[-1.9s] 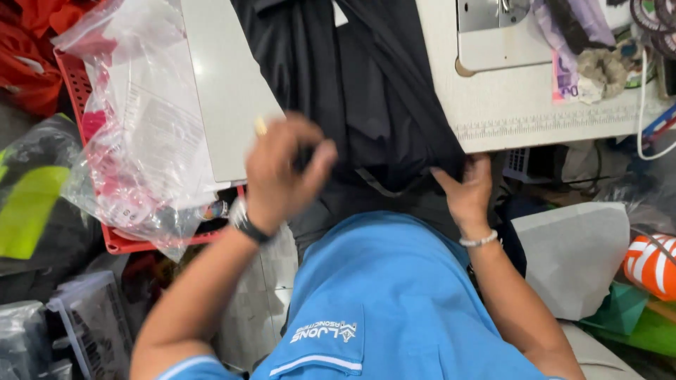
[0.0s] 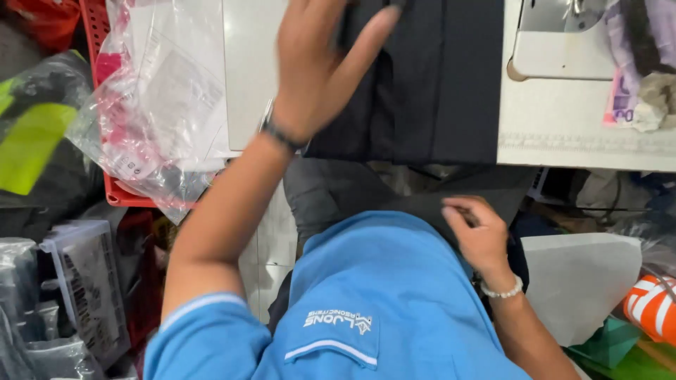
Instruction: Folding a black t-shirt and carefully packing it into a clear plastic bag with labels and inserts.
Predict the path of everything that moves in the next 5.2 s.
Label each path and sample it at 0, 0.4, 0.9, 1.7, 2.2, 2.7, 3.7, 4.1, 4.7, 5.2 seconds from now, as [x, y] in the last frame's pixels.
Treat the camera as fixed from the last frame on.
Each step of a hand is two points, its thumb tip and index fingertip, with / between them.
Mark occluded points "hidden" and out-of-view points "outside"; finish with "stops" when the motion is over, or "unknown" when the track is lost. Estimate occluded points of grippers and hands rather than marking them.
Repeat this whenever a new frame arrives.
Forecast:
black t-shirt: hidden [398, 82] [394, 117] [401, 42] [391, 16] [391, 16] outside outside outside outside
white tissue paper sheet: [579, 283] [579, 283] [579, 283] [579, 283] [579, 283] [579, 293] [589, 109] [558, 108] [548, 113] [536, 115]
right hand: [445, 205]/[447, 196] [336, 184]/[345, 176] [376, 269]/[374, 266] [431, 174]/[469, 157] [489, 194]/[501, 188] [544, 261]/[552, 253] [564, 92]/[558, 92] [544, 88]/[529, 87] [542, 91]/[523, 100] [540, 92]/[522, 96]

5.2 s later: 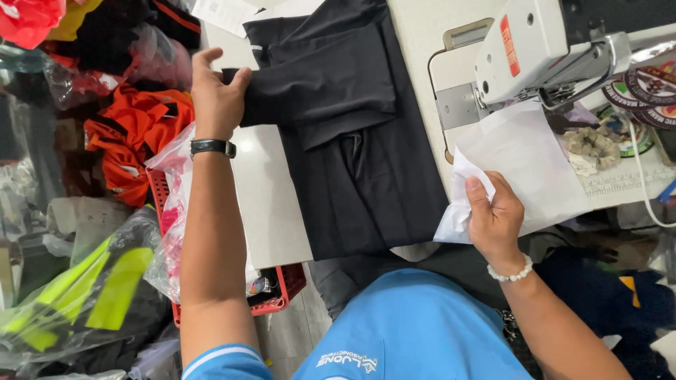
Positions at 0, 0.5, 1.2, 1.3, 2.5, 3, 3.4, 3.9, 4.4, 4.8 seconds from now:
black t-shirt: [346, 125] [342, 125] [367, 179] [367, 179] [367, 179] [380, 169] [380, 206] [407, 359] [355, 200] [363, 140]
white tissue paper sheet: [509, 174] [487, 177] [346, 87] [345, 84] [360, 80] [360, 80] [360, 80] [360, 80] [360, 80] hidden
left hand: [249, 67]/[223, 51] [312, 73]/[315, 63] [283, 86]/[232, 68] [281, 83]/[224, 63] [306, 180]/[286, 161] [361, 245]/[346, 233] [364, 312]/[354, 298] outside [236, 191]/[242, 164] [267, 65]/[263, 43]
right hand: [473, 182]/[466, 183] [447, 160]/[443, 159] [346, 67]/[368, 28] [357, 56]/[375, 15] [399, 142]/[401, 132] [424, 244]/[441, 229] [436, 297]/[439, 279] outside [451, 139]/[444, 127] [386, 16]/[399, 3]

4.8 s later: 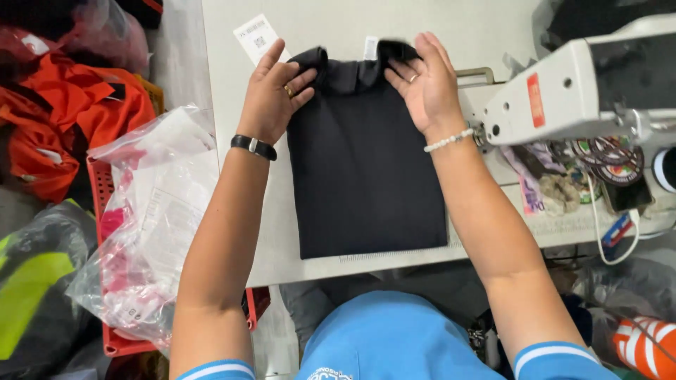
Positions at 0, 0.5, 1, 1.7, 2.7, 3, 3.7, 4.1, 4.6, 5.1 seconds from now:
black t-shirt: [368, 156] [364, 142] [346, 48] [359, 196] [355, 170] [355, 170] [353, 164] [357, 172] [362, 175] [354, 170]
left hand: [293, 65]/[283, 40] [315, 99]/[282, 80] [226, 44]/[178, 53] [343, 221]/[343, 208] [347, 168]/[340, 127] [279, 145]/[264, 112] [336, 129]/[333, 136] [347, 153]/[335, 144] [375, 180]/[377, 170] [376, 206]/[365, 174]
right hand: [421, 41]/[424, 31] [395, 83]/[430, 64] unknown

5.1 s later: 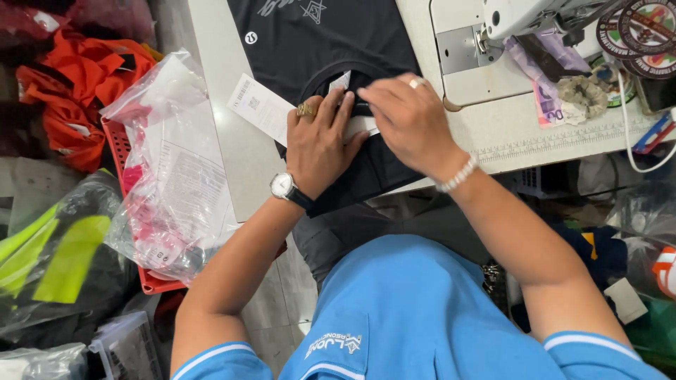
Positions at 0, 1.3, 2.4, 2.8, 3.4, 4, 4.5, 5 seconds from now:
black t-shirt: [333, 82] [329, 84] [340, 78] [336, 82] [336, 82] [341, 81] [340, 80] [336, 60]
left hand: [367, 130]/[352, 95] [302, 60]/[302, 72] [340, 90]/[330, 62] [342, 91]/[331, 59] [370, 130]/[359, 102] [395, 121]/[392, 93] [394, 87]/[385, 88] [401, 74]/[395, 76]
right hand: [371, 102]/[359, 93] [340, 90]/[336, 74] [347, 115]/[348, 99] [353, 120]/[344, 87] [430, 132]/[456, 99] [441, 152]/[455, 148] [437, 143]/[444, 123] [389, 120]/[387, 91]

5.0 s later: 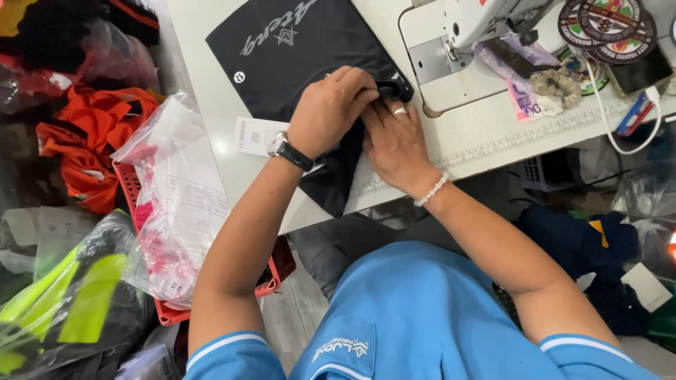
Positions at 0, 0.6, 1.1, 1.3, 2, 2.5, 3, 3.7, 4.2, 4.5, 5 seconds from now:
black t-shirt: [312, 84] [315, 94] [315, 102] [311, 98] [309, 96] [297, 81] [285, 51] [355, 125] stops
left hand: [372, 90]/[367, 92] [317, 162]/[305, 143] [317, 157]/[303, 143] [305, 140]/[297, 138] [283, 141]/[292, 144] [271, 138]/[277, 129] [273, 139]/[271, 121] [327, 145]/[290, 99] [223, 168]/[215, 163] [227, 149]/[193, 159] [203, 187]/[203, 174]
right hand: [370, 132]/[364, 106] [352, 122]/[358, 121] [347, 169]/[346, 157] [338, 169]/[340, 162] [329, 154]/[331, 140] [293, 141]/[294, 145] [292, 131]/[301, 128] [329, 112]/[327, 63] [376, 159]/[368, 117] [354, 215]/[328, 152] [391, 203]/[353, 185]

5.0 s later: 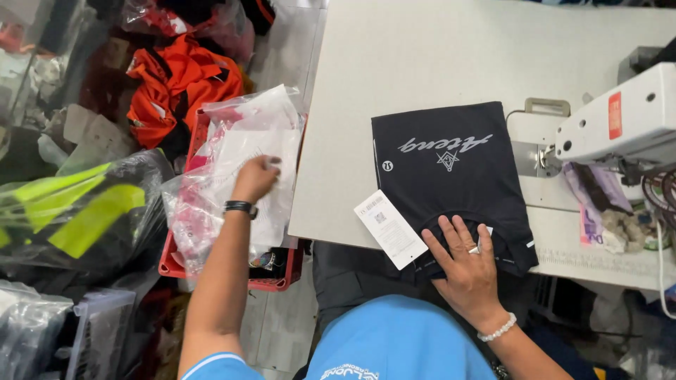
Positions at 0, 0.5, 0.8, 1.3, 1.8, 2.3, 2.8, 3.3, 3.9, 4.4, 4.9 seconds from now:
black t-shirt: [449, 185] [449, 185] [449, 185] [463, 205] [449, 220] [488, 242] [523, 275] [549, 269] [507, 224] [446, 134] [424, 121]
clear plastic bag with printed text: [222, 201] [264, 23] [375, 74] [440, 120] [440, 120] [440, 120] [440, 120] [451, 111] [480, 108] [504, 127] [453, 125]
left hand: [275, 171]/[279, 160] [279, 1]/outside [360, 108]/[373, 113] [397, 258]/[374, 237] [385, 274]/[371, 251] [476, 328]/[494, 301] [500, 251]/[503, 243] [442, 160]/[434, 167] [493, 132]/[482, 145] [538, 183]/[549, 190] [454, 185]/[455, 195]
right hand: [444, 263]/[426, 232] [442, 270]/[432, 238] [440, 268]/[430, 241] [509, 233]/[544, 208] [479, 265]/[499, 252] [509, 302]/[504, 286] [534, 320]/[557, 290] [560, 330]/[595, 356] [536, 260]/[542, 248] [476, 175]/[482, 176] [448, 161]/[468, 122]

